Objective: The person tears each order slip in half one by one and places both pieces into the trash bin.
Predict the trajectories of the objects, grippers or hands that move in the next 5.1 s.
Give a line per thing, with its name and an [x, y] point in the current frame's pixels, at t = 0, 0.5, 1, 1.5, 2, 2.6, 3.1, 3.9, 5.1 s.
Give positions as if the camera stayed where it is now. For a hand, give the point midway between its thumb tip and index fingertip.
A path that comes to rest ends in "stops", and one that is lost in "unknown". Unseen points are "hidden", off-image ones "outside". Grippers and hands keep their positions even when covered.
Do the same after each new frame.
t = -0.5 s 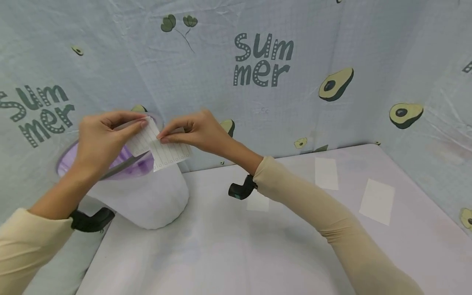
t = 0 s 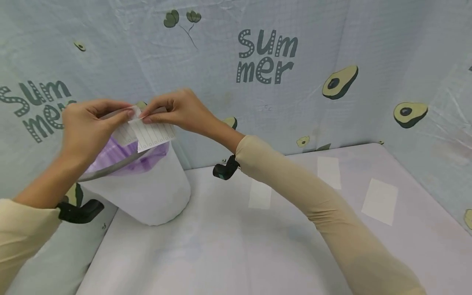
white paper order slip: [145, 132] [141, 120] [145, 113] [129, 119] [138, 143] hidden hidden hidden hidden
left hand: [130, 108] [103, 107] [88, 102] [85, 108] [83, 113] [106, 115] [147, 142] [178, 164] [227, 175]
right hand: [142, 120] [132, 107] [133, 106] [114, 113] [112, 118] [162, 121] [235, 153] [269, 165] [283, 181]

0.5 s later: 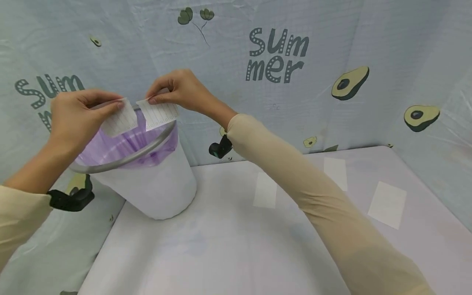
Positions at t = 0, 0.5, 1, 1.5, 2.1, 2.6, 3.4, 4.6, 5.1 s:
white paper order slip: [153, 114] [157, 108] [142, 113] [149, 137] hidden hidden hidden hidden hidden
left hand: [118, 100] [104, 95] [100, 102] [98, 106] [120, 109] [159, 136] [187, 158] [234, 172] [250, 181]
right hand: [145, 102] [145, 101] [128, 107] [125, 112] [173, 117] [243, 150] [276, 163] [289, 180] [286, 182]

